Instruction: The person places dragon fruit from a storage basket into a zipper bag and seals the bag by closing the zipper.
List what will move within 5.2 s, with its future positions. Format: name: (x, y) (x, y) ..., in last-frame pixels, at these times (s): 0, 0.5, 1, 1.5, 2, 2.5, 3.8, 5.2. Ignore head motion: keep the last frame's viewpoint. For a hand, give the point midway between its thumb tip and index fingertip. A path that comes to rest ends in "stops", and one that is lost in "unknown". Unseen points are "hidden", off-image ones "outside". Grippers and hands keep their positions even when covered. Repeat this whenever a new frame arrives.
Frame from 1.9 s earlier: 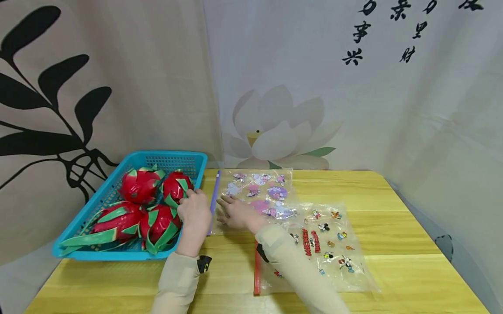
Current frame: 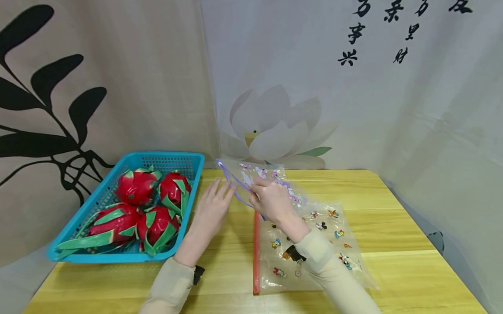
clear bag with purple zipper: (255, 181) (255, 182) (256, 185) (257, 188) (254, 189) (260, 191) (257, 187) (257, 188)
left hand: (224, 194) (232, 194) (232, 193) (244, 203) (248, 204) (249, 211) (215, 186) (152, 163)
right hand: (248, 194) (263, 192) (272, 200) (286, 173) (282, 178) (282, 170) (279, 172) (284, 171)

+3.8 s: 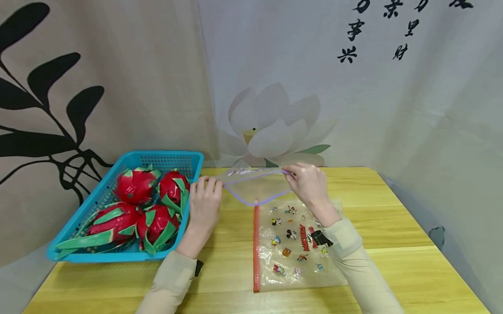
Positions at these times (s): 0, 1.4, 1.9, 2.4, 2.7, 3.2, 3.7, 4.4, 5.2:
clear bag with purple zipper: (256, 185) (257, 186) (256, 185) (256, 185) (256, 185) (256, 185) (257, 185) (258, 185) (267, 183)
red dragon fruit with green leaves: (136, 186) (136, 186) (142, 184) (142, 183) (143, 173) (157, 166) (173, 175) (195, 192) (218, 204)
left hand: (214, 185) (151, 162) (144, 184) (143, 183) (144, 175) (155, 169) (173, 179) (197, 197) (220, 216)

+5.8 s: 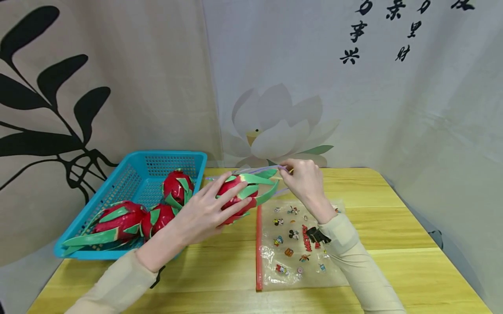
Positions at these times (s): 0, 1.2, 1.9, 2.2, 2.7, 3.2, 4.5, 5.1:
clear bag with purple zipper: (269, 181) (265, 178) (265, 184) (266, 185) (265, 185) (261, 188) (259, 183) (258, 184)
red dragon fruit with green leaves: (237, 197) (242, 195) (241, 199) (241, 196) (243, 190) (243, 196) (247, 195) (247, 194)
left hand: (236, 213) (242, 208) (241, 207) (241, 200) (243, 191) (245, 193) (256, 200) (254, 200)
right hand: (276, 166) (268, 164) (269, 169) (269, 170) (268, 177) (263, 179) (263, 171) (261, 171)

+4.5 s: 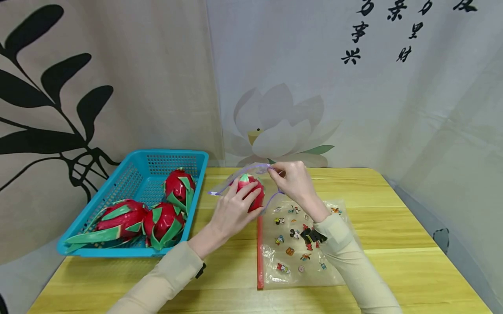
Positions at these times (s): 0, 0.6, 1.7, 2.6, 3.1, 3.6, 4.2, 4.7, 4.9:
red dragon fruit with green leaves: (249, 194) (248, 193) (255, 200) (257, 199) (257, 198) (267, 186) stops
left hand: (257, 199) (255, 198) (261, 208) (256, 209) (242, 207) (230, 191) (232, 203) (203, 167) (189, 160)
right hand: (264, 170) (263, 170) (269, 168) (274, 169) (277, 169) (284, 161) (281, 163) stops

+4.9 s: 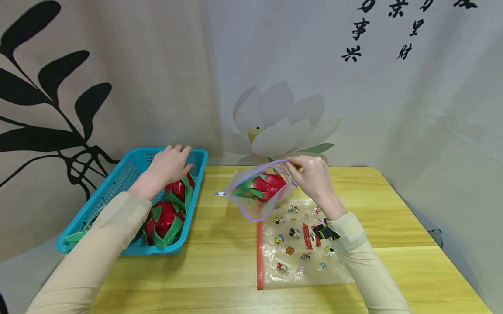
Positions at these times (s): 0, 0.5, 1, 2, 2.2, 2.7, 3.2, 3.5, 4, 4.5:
red dragon fruit with green leaves: (179, 186) (181, 185) (181, 185) (181, 145) (182, 143) (188, 148) (203, 161) (218, 176) (232, 186) (245, 198)
left hand: (188, 158) (182, 172) (183, 174) (183, 149) (184, 151) (189, 162) (204, 177) (221, 191) (233, 206) (247, 219)

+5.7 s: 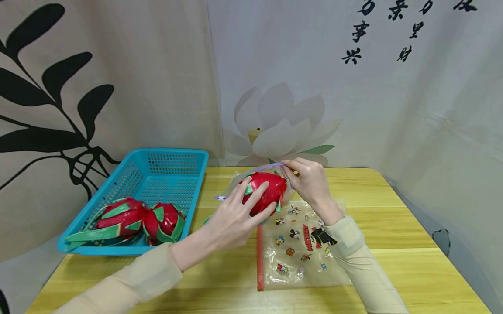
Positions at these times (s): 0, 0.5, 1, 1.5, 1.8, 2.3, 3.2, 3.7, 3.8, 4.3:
clear bag with purple zipper: (262, 181) (261, 181) (260, 183) (260, 184) (260, 185) (261, 184) (262, 193) (262, 193) (262, 193) (266, 190)
left hand: (260, 212) (256, 207) (259, 209) (260, 202) (263, 200) (263, 203) (243, 212) (234, 209) (233, 206) (229, 196)
right hand: (277, 165) (274, 166) (273, 166) (274, 167) (274, 167) (276, 165) (280, 160) (279, 159) (280, 159) (286, 160)

